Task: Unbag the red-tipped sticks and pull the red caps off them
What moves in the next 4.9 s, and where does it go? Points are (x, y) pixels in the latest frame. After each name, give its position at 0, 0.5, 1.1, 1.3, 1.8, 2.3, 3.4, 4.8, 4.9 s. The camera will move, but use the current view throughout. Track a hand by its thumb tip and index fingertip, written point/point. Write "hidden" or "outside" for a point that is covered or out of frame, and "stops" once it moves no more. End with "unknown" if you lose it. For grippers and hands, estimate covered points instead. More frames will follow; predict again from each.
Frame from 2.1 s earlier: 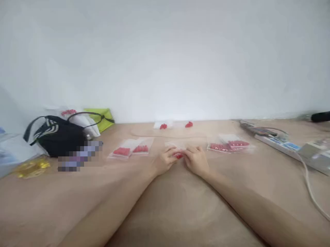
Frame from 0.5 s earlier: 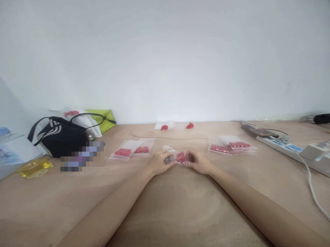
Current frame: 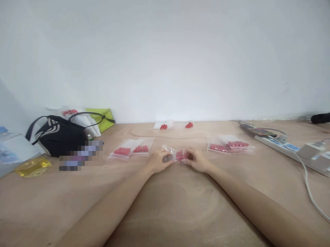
clear zip bag: (175, 156) (176, 156) (178, 155) (178, 155) (174, 151) stops
bunch of red-tipped sticks: (180, 156) (189, 153) (192, 149) (192, 149) (197, 145) (190, 150) (189, 150) (190, 147) (191, 147)
bunch of red-tipped sticks: hidden (177, 153) (175, 152) (175, 152) (172, 150) stops
left hand: (174, 161)/(173, 156) (174, 162)/(173, 153) (173, 161)/(175, 152) (173, 161)/(174, 152) (171, 158)/(170, 151) stops
right hand: (183, 160)/(184, 159) (189, 157)/(190, 155) (194, 146)/(197, 148) (194, 145)/(197, 148) (202, 139)/(204, 142) (193, 154)/(190, 154) (193, 154)/(190, 153) (192, 152)/(189, 150) (195, 151)/(192, 149)

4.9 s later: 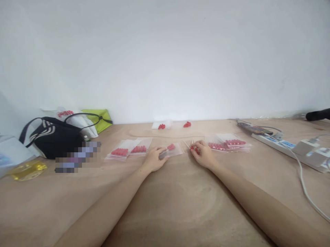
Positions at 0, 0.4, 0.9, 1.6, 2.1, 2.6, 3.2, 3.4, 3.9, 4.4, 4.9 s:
clear zip bag: (171, 150) (171, 150) (171, 150) (176, 160) (176, 160) (176, 157) (169, 149) stops
bunch of red-tipped sticks: (169, 149) (169, 149) (169, 149) (177, 157) (179, 160) (185, 155) (205, 142) (199, 143) (198, 147) stops
right hand: (193, 151)/(190, 149) (194, 152)/(193, 151) (196, 150)/(196, 152) (183, 161)/(183, 158) (181, 165)/(184, 158) (188, 158)/(188, 156) (209, 141)/(205, 140) (203, 148)/(198, 148) (205, 155)/(197, 149) (197, 155)/(195, 152) (202, 147)/(203, 148)

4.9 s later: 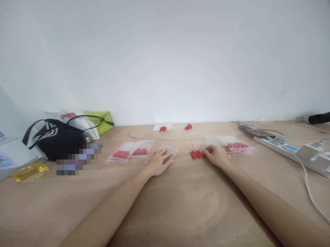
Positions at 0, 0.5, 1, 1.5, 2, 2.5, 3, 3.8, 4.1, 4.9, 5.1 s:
clear zip bag: (169, 150) (167, 150) (166, 157) (140, 141) stops
clear zip bag: (123, 152) (123, 152) (123, 152) (124, 151) (125, 151) (119, 156) (101, 144) (178, 149) stops
right hand: (204, 149)/(204, 151) (205, 150)/(204, 150) (194, 160)/(191, 161) (194, 160)/(191, 160) (194, 161)/(191, 161) (194, 161)/(191, 161) (193, 161)/(191, 162) (186, 158)/(187, 161) stops

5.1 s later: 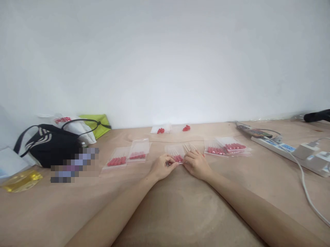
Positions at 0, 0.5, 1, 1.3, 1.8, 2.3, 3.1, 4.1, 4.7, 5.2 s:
clear zip bag: (175, 154) (175, 153) (171, 154) (173, 158) (174, 164) (173, 167) (173, 167) (172, 166) (172, 165) (170, 164)
bunch of red-tipped sticks: hidden hidden hidden hidden hidden hidden (176, 164) (178, 164) (203, 140) (181, 150)
left hand: (177, 163)/(177, 165) (179, 161)/(182, 164) (174, 158)/(176, 161) (171, 155)/(173, 155) (170, 171)/(174, 157) (168, 174)/(170, 161) (168, 173)/(170, 162) (165, 170)/(168, 161) (164, 170)/(167, 162) (158, 164)/(163, 160)
right hand: (184, 162)/(184, 164) (182, 162)/(181, 163) (181, 163)/(180, 168) (183, 169)/(183, 172) (186, 164)/(181, 159) (184, 165)/(179, 162) (180, 166)/(178, 166) (178, 166)/(179, 165) (211, 138)/(210, 136) (185, 156)/(178, 156)

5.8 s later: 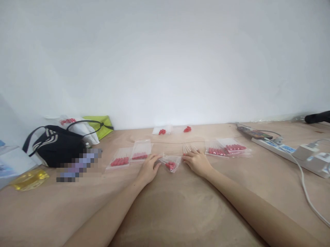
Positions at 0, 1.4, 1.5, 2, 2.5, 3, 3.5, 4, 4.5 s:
clear zip bag: (171, 163) (170, 168) (170, 168) (173, 171) (174, 170) (168, 172) (170, 174) (168, 172) (167, 166)
bunch of red-tipped sticks: (169, 164) (174, 169) (175, 169) (180, 173) (183, 166) (206, 148) (193, 152) (189, 153) (193, 152)
left hand: (159, 163)/(163, 158) (167, 172)/(169, 162) (167, 173)/(168, 163) (165, 171)/(167, 159) (164, 174)/(163, 161) (161, 174)/(153, 171) (169, 177)/(172, 166) (168, 168)/(168, 161) (185, 148)/(186, 150)
right hand: (185, 161)/(183, 161) (177, 176)/(177, 171) (178, 177)/(178, 172) (185, 179)/(185, 176) (185, 170)/(185, 168) (212, 142)/(212, 142) (194, 154)/(191, 152) (189, 155)/(189, 154) (192, 154)/(192, 154)

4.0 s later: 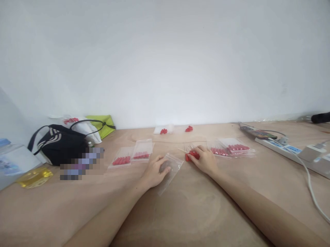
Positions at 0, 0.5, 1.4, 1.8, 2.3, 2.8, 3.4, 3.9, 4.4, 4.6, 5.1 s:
clear zip bag: (170, 172) (169, 165) (169, 167) (164, 164) (142, 144) stops
clear zip bag of red-tipped sticks: (123, 157) (123, 157) (123, 157) (123, 157) (119, 164) (115, 172) (172, 169) (172, 174) stops
left hand: (169, 167)/(169, 161) (187, 148)/(187, 150) (172, 153)/(171, 151) (160, 160)/(161, 156) (137, 145)/(136, 143) (121, 184)/(121, 171) (180, 177)/(182, 171) (182, 179)/(180, 175) (182, 172)/(188, 174) (181, 172)/(188, 174) (183, 169)/(187, 174)
right hand: (191, 155)/(191, 153) (193, 154)/(194, 154) (193, 156)/(192, 157) (194, 160)/(192, 161) (194, 159)/(193, 161) (195, 159)/(193, 161) (191, 174)/(190, 175) (188, 173)/(186, 173) (189, 178)/(184, 178) (188, 176)/(186, 180) (191, 172)/(188, 176)

